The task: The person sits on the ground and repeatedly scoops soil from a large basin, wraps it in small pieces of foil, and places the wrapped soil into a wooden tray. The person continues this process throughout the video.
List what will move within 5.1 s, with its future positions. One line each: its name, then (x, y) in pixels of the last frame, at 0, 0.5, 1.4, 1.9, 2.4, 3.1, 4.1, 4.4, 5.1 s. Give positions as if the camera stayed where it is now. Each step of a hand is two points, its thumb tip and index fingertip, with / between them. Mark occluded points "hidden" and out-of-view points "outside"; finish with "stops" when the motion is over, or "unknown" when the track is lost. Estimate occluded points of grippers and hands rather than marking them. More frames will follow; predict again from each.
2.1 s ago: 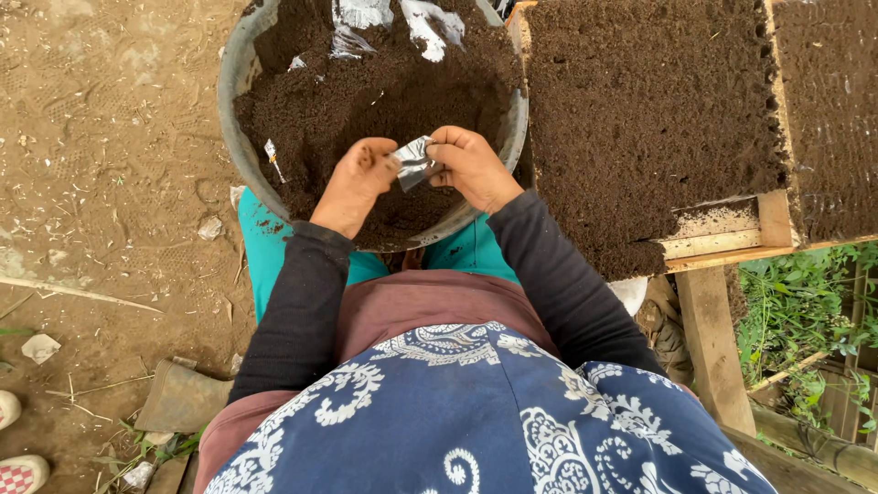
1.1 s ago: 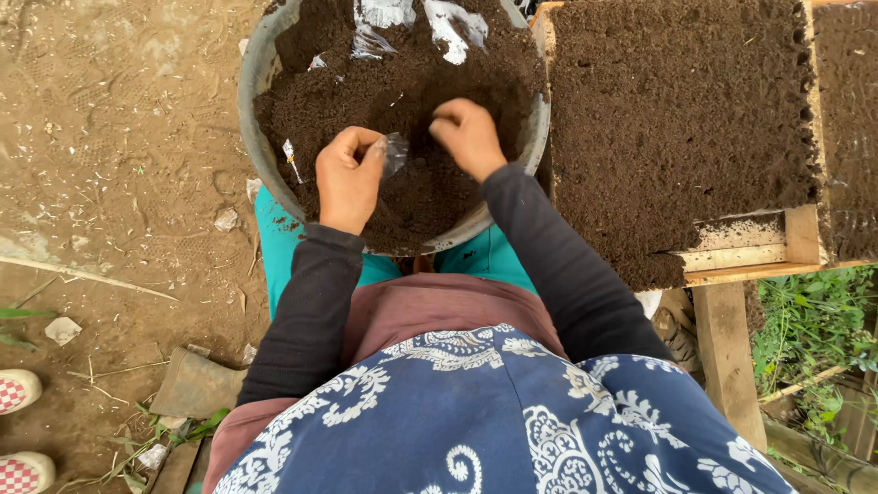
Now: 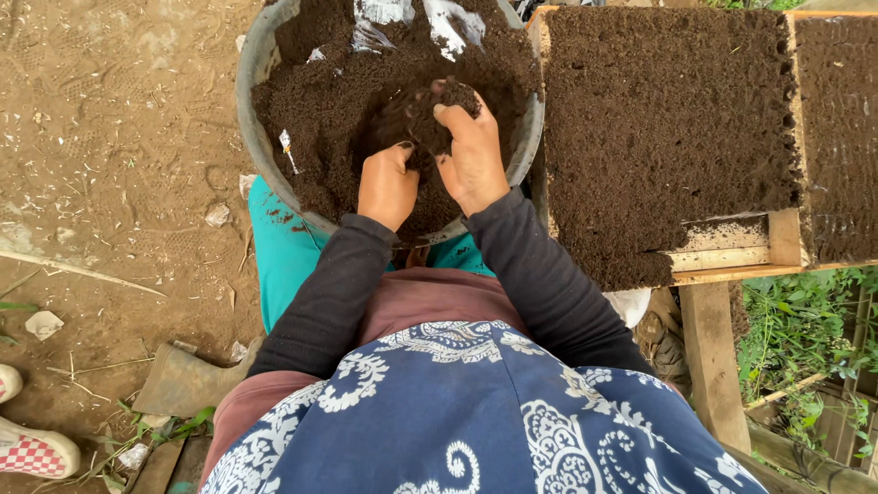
small clear plastic bag: (413, 156) (415, 156) (381, 158) (382, 153) (376, 154) (399, 143) (667, 263) (667, 264) hidden
small clear plastic bag: (476, 155) (476, 155) (476, 155) (476, 155) (476, 155) (476, 155) (476, 155) (476, 155) (463, 172)
left hand: (410, 170)/(420, 149) (409, 164)/(417, 149) (329, 120)/(371, 138) (339, 118)/(370, 125) (343, 111)/(369, 132) (336, 117)/(369, 115) (387, 123)/(391, 140) (394, 130)/(393, 141) (369, 155)/(375, 164)
right hand: (438, 105)/(441, 97) (439, 183)/(427, 180) (412, 123)/(421, 101) (412, 131)/(395, 113) (380, 206)/(360, 175) (393, 154)/(406, 140) (688, 272)/(680, 260) (682, 249)/(681, 241) (454, 163)/(458, 161)

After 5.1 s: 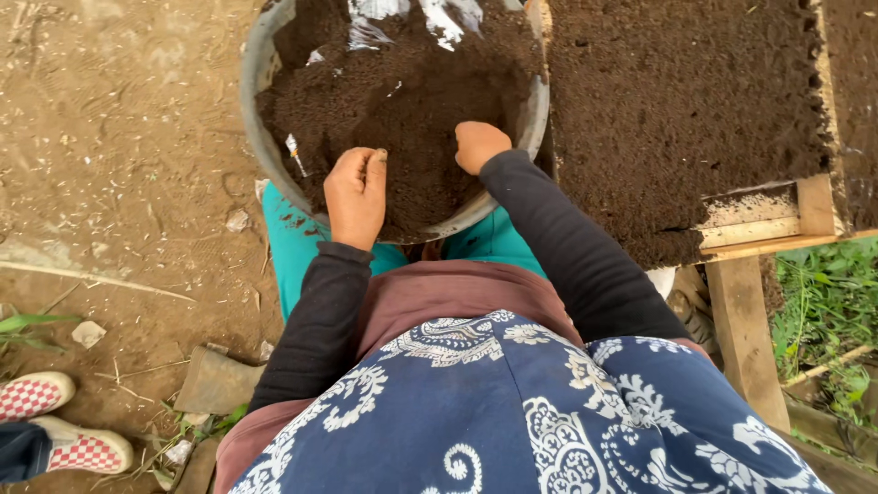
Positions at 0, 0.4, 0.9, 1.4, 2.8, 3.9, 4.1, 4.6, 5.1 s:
plastic bag bundle with orange rubber band: (292, 147) (292, 147) (292, 147) (292, 147) hidden (382, 5) outside stops
soil-covered stack of shiny plastic bags: (314, 58) (314, 58) (314, 58) (314, 58) (314, 58) (314, 58) (325, 64) (350, 80) (359, 81)
left hand: (374, 155)/(381, 163) (411, 182)/(381, 148) (404, 184)/(379, 158) (399, 187)/(382, 168) (398, 198)/(388, 208) (398, 191)/(386, 211) (398, 196)/(389, 205) (398, 196)/(386, 209) (397, 192)/(383, 213)
right hand: (463, 154)/(466, 152) (463, 173)/(469, 173) (463, 166)/(469, 168) (338, 80)/(341, 79) (368, 178)/(364, 166) (335, 36)/(325, 43) (308, 96)/(308, 86) (355, 86)/(359, 77) (327, 20)/(332, 35)

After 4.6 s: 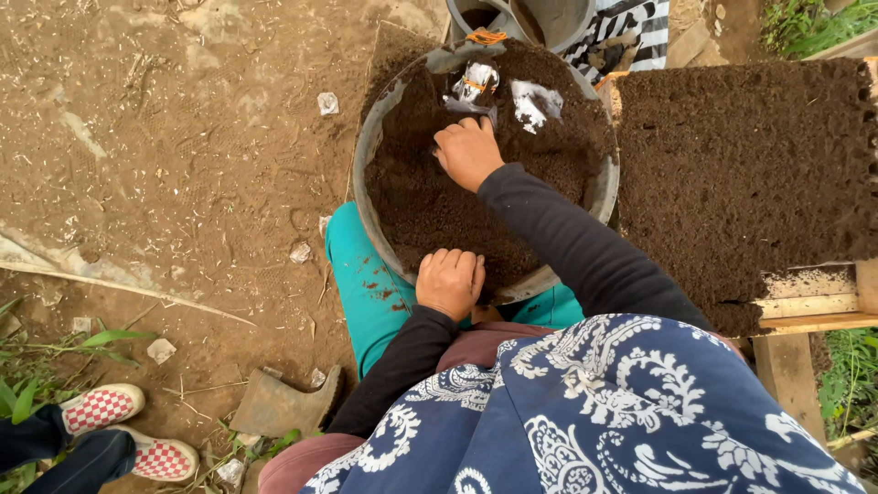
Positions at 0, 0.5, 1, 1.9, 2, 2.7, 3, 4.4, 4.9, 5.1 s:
left hand: (480, 259)/(468, 269) (481, 256)/(467, 274) (478, 261)/(469, 268) (482, 262)/(469, 272) (485, 264)/(470, 273) (484, 265)/(471, 275) (483, 260)/(469, 271) (479, 250)/(462, 229) stops
right hand: (438, 152)/(442, 144) (421, 97)/(422, 108) (406, 202)/(416, 214) (514, 199)/(504, 180) (491, 191)/(487, 180) (485, 201)/(483, 205) (537, 213)/(533, 197) (478, 266)/(470, 262) (490, 226)/(485, 214) (493, 217)/(489, 201)

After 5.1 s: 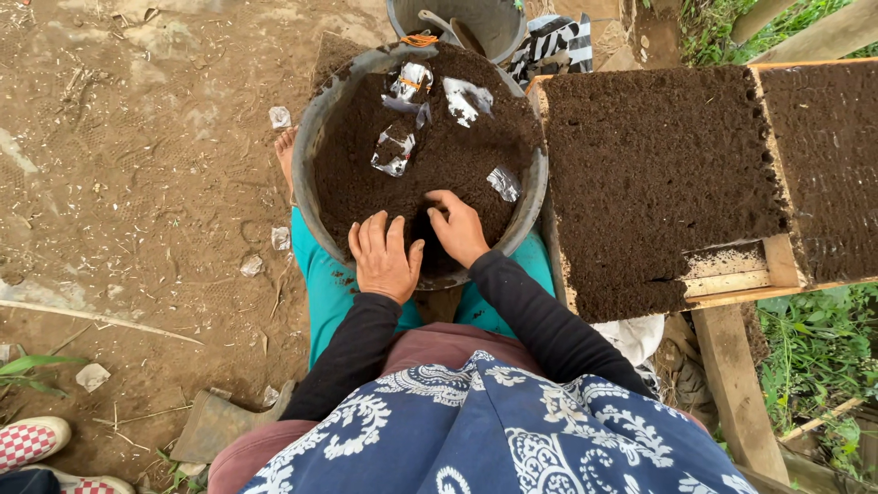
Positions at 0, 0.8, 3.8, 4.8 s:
small clear plastic bag: (503, 184) (503, 184) (503, 184) (495, 130)
right hand: (432, 209)/(428, 194) (395, 254)/(395, 245) (488, 199)/(487, 184) (530, 140)/(527, 143)

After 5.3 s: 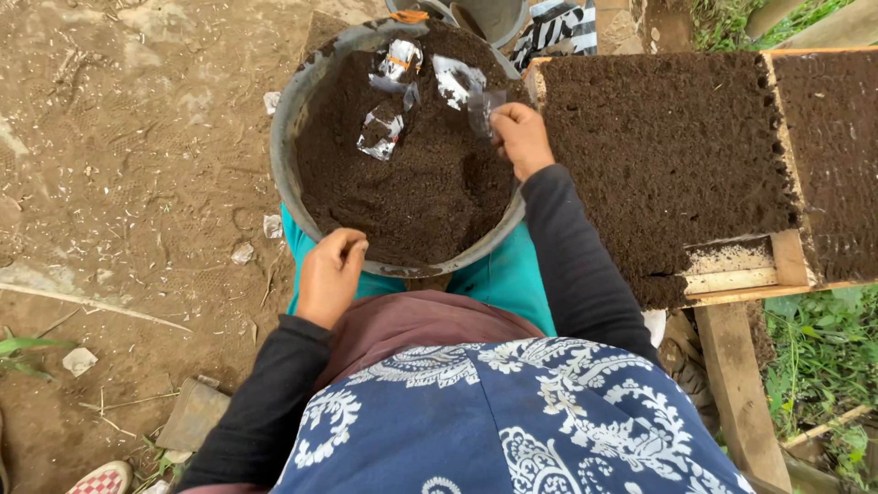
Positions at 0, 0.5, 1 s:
small clear plastic bag: (484, 113) (451, 186) (443, 205)
left hand: (363, 242)/(365, 237) (442, 182)/(446, 180) (439, 205)/(445, 206)
right hand: (493, 120)/(490, 120) (463, 181)/(457, 182) (461, 183)/(457, 186)

